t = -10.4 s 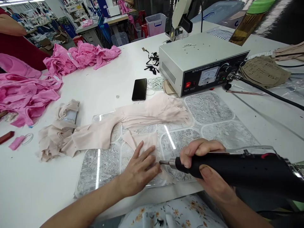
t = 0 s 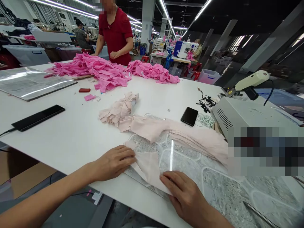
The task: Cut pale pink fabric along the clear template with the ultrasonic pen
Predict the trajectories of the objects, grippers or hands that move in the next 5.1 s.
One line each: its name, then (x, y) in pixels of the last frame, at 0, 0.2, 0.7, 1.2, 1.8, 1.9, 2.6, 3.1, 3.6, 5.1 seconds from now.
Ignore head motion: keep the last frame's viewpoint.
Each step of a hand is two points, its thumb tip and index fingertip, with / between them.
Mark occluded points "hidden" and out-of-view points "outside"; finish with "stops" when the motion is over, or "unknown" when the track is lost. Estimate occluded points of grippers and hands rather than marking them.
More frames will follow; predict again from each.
pale pink fabric piece: (148, 167) (149, 164) (148, 170) (147, 169) (158, 173) (158, 173) (156, 174) (156, 174) (158, 178) (156, 181)
left hand: (130, 162)/(136, 162) (129, 157)/(136, 159) (144, 162)/(153, 160) (148, 160)/(158, 156) (152, 164)/(164, 162) (152, 165)/(165, 163) (149, 166)/(161, 166) (150, 167)/(162, 166) (153, 178)/(160, 169) (153, 192)/(160, 179)
right hand: (175, 188)/(161, 179) (175, 186)/(162, 177) (170, 191)/(157, 182) (166, 195)/(156, 183) (181, 174)/(169, 165) (179, 166)/(166, 158) (175, 163)/(162, 156) (175, 163)/(162, 155) (178, 174)/(163, 166) unknown

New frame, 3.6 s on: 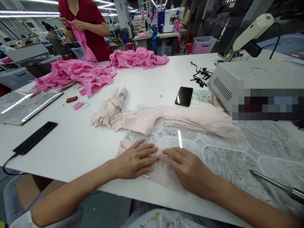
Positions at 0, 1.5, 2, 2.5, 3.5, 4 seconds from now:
black ultrasonic pen: (298, 196) hidden (253, 170) (244, 166) (250, 169) (229, 160)
left hand: (151, 170)/(158, 159) (154, 183)/(160, 169) (154, 184)/(159, 168) (155, 186)/(160, 168) (154, 185)/(161, 160) (153, 184)/(160, 161)

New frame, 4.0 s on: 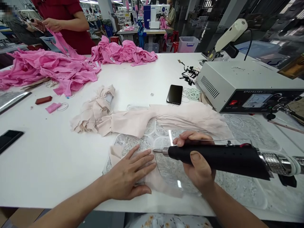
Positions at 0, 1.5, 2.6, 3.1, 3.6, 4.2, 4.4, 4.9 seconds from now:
black ultrasonic pen: (226, 159) (229, 160) (252, 159) (283, 177) outside stops
pale pink fabric piece: (151, 171) (151, 173) (149, 169) (146, 170) (148, 174) (133, 129) (137, 120) (135, 121)
left hand: (150, 192)/(156, 165) (151, 195)/(156, 168) (138, 191)/(146, 175) (136, 187)/(144, 175) (140, 190)/(146, 185) (123, 123)/(127, 125) (127, 111)/(130, 109) (123, 123)/(124, 122)
right hand: (190, 150)/(192, 140) (194, 152)/(193, 146) (245, 153)/(246, 149) unknown

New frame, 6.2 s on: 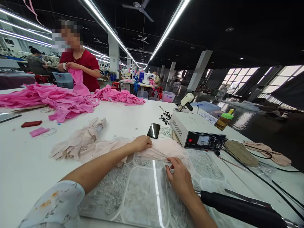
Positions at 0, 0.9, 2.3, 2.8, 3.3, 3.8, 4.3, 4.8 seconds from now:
pale pink fabric piece: (158, 154) (145, 191) (142, 195) stops
left hand: (154, 146)/(155, 141) (130, 198)/(126, 201) (157, 193)/(167, 187) (157, 193)/(166, 187) (157, 192)/(168, 186) (157, 190)/(168, 184) (156, 187)/(163, 186) (157, 186)/(162, 185)
right hand: (170, 165)/(166, 160) (163, 207)/(159, 215) (180, 189)/(171, 177) (183, 193)/(172, 180) (187, 199)/(175, 185) (184, 197)/(172, 178) (182, 198)/(172, 180) (182, 195)/(172, 180)

